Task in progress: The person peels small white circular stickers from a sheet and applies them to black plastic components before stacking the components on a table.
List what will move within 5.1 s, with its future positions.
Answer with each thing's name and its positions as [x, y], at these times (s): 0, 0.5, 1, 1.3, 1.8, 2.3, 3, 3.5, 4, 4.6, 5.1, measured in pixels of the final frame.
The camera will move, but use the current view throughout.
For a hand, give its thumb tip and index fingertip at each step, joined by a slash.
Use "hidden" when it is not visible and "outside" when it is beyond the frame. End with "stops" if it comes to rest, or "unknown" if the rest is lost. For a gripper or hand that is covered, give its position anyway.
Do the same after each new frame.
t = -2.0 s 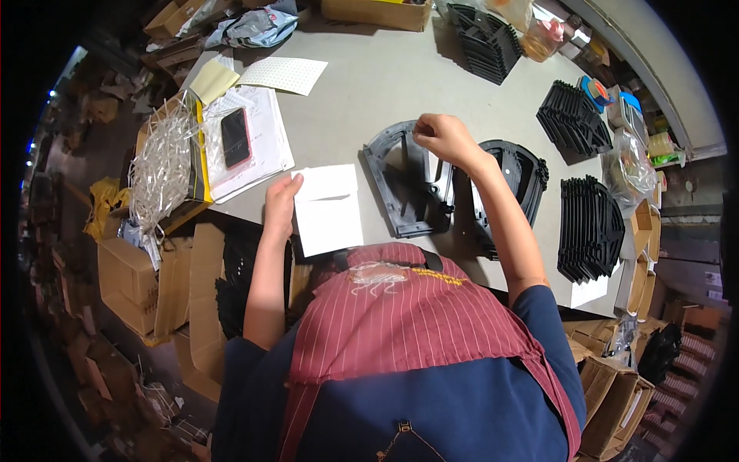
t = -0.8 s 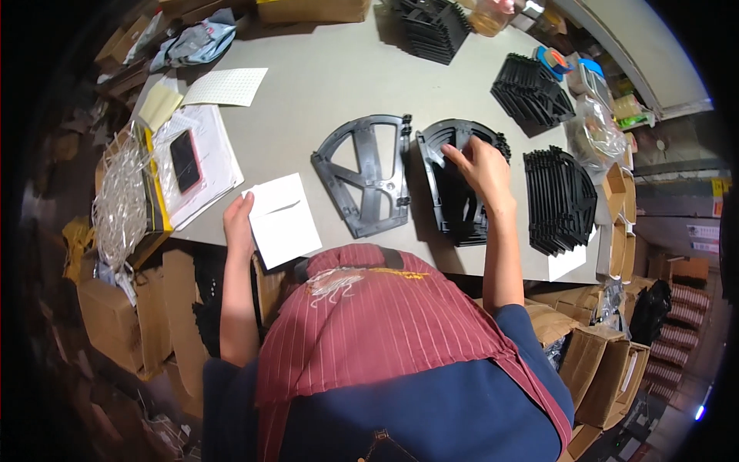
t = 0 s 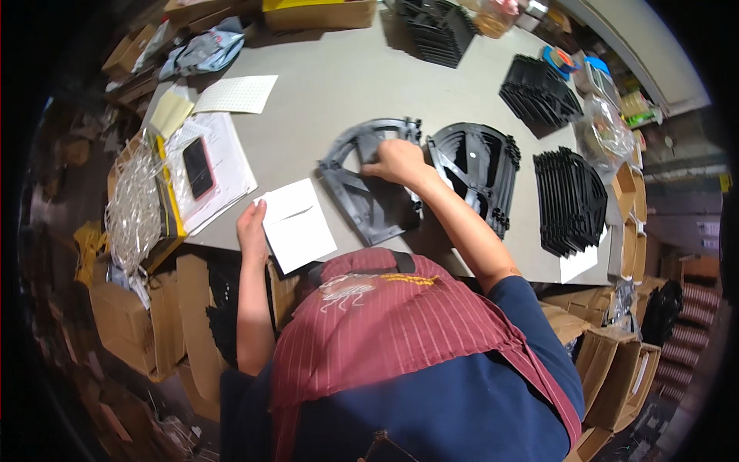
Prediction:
white sticker sheet: [297, 224] [295, 225] [328, 224] [335, 231] [298, 219] [300, 217] [289, 217] stops
black fan-shaped plastic frame: [369, 178] [461, 178] [472, 170] [472, 170] [472, 170] [472, 170] [472, 170] hidden hidden hidden hidden
black fan-shaped plastic frame: hidden [388, 166] [388, 166] [388, 166] [388, 166] [373, 169] [409, 140] [501, 159] [476, 167] stops
left hand: [262, 202]/[271, 202] [260, 203]/[268, 203] [310, 198]/[308, 202] [317, 202]/[319, 207] [264, 199]/[273, 207] [264, 198]/[272, 198] [254, 203]/[263, 205] [253, 199]/[262, 198] [253, 199]/[260, 199] [254, 201]/[261, 209] [254, 199]/[260, 206]
right hand: [363, 172]/[384, 161] [463, 161]/[481, 171] [351, 192]/[348, 175] [342, 197]/[339, 188] [380, 155]/[383, 151] [389, 176]/[398, 172] [372, 192]/[391, 157] [458, 189]/[478, 179] [463, 183]/[479, 177] [478, 190]/[488, 181] [492, 217]/[500, 197]

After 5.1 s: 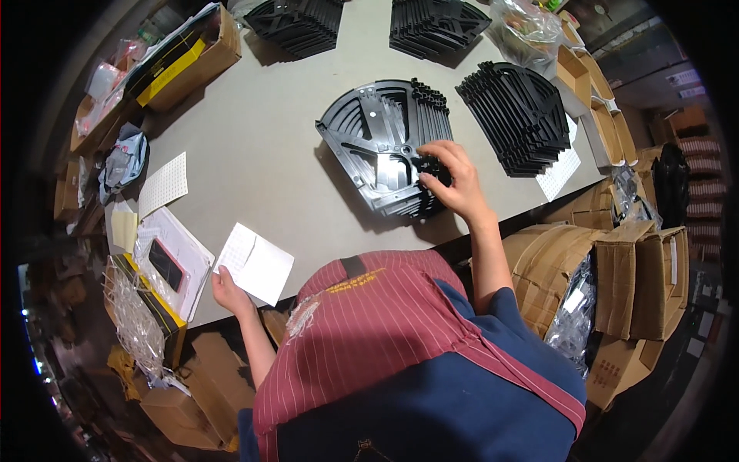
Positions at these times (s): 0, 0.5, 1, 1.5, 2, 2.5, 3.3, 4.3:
right hand: [428, 178]/[426, 154] [438, 176]/[427, 162] [455, 178]/[448, 155] [442, 176]/[441, 162] [447, 176]/[448, 162] [437, 179]/[440, 165] [445, 176]/[444, 166] [436, 154]/[451, 140]

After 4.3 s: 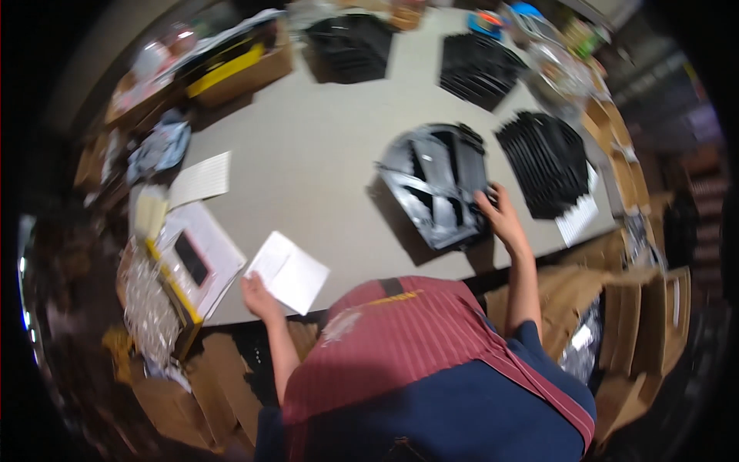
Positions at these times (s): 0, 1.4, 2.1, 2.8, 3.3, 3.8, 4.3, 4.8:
white sticker sheet: [288, 271] [293, 262] [293, 262] [293, 262] [293, 262] [293, 262] [311, 269] [164, 199]
black fan-shaped plastic frame: [430, 180] [460, 187] [460, 183] [414, 173] [351, 159] [277, 136] [262, 118] [262, 118]
stack of black plastic frames: [436, 186] [471, 192] [470, 189] [429, 180] [368, 170] [293, 145] [268, 129] [268, 129]
left hand: [252, 273]/[257, 276] [436, 212]/[438, 215] [434, 222]/[436, 222] [398, 197]/[400, 194] [353, 201]/[351, 192] [251, 215]/[244, 210] [303, 264]/[269, 251] [160, 238]/[152, 221]
right hand: [477, 196]/[490, 184] [487, 217]/[489, 209] [490, 220]/[491, 208] [464, 181]/[457, 173] [414, 226]/[406, 167] [345, 187]/[337, 134] [323, 175]/[329, 142] [402, 203]/[395, 193]

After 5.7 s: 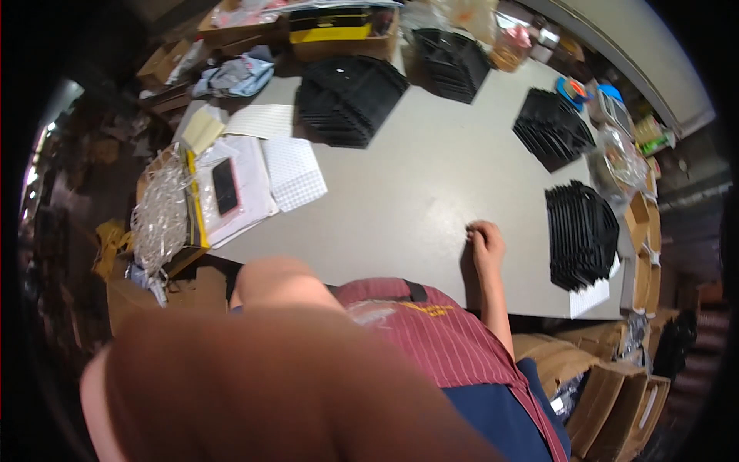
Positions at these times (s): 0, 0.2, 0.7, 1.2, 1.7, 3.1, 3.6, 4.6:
left hand: outside outside outside outside outside outside outside outside/[368, 428]

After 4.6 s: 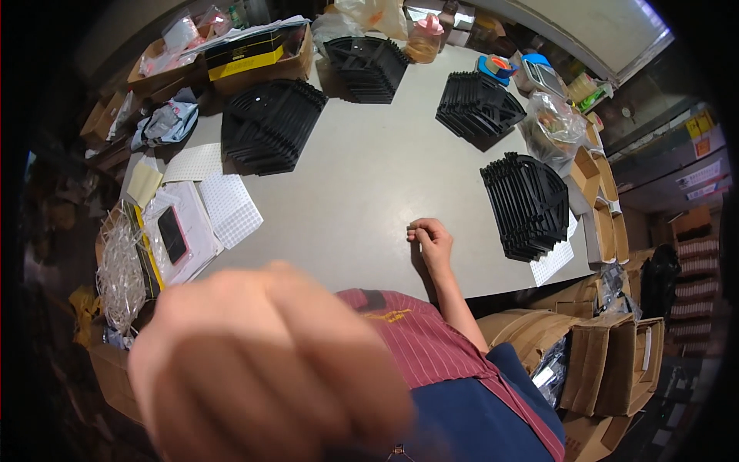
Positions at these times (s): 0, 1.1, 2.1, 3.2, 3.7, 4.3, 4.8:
stack of black plastic frames: [525, 206] [525, 206] [525, 206] [525, 206] [525, 206] [524, 203] [462, 197]
smartphone in pink case: [173, 234] [171, 234] [188, 247] stops
left hand: outside/[273, 442] [191, 241]/[163, 241] [169, 222]/[163, 208] [114, 289]/[104, 282] [190, 233]/[188, 210] [219, 225]/[216, 201] [261, 252]/[254, 223]
right hand: [419, 231]/[414, 228] [310, 232]/[303, 231] [321, 232]/[314, 230] [340, 237]/[332, 239] [412, 222]/[405, 209] [518, 202]/[531, 186] [435, 199]/[453, 178]

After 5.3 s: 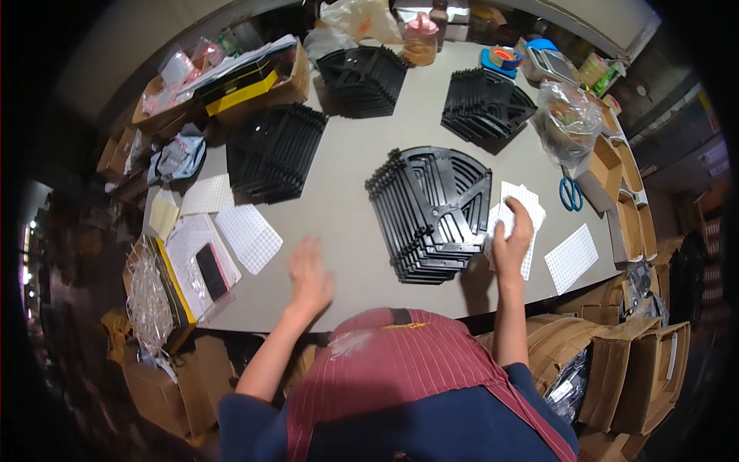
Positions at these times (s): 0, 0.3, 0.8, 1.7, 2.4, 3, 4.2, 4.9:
stack of black plastic frames: [430, 213] [424, 208] [430, 196] stops
white sticker sheet: [515, 239] [515, 239] [515, 239] [485, 273] [416, 286] [407, 281] [385, 271] [358, 270]
left hand: [328, 277]/[316, 242] [428, 290]/[435, 229] [434, 273]/[451, 225] [462, 272]/[490, 222] [414, 283]/[423, 247] [404, 263]/[402, 248] [378, 233]/[380, 231] [338, 242]/[341, 244]
right hand: [500, 223]/[509, 202] [466, 258]/[483, 232] [515, 229]/[520, 212] [523, 259]/[522, 256] [439, 281]/[442, 245] [443, 276]/[446, 256] [422, 246]/[419, 235] [452, 165]/[457, 157]

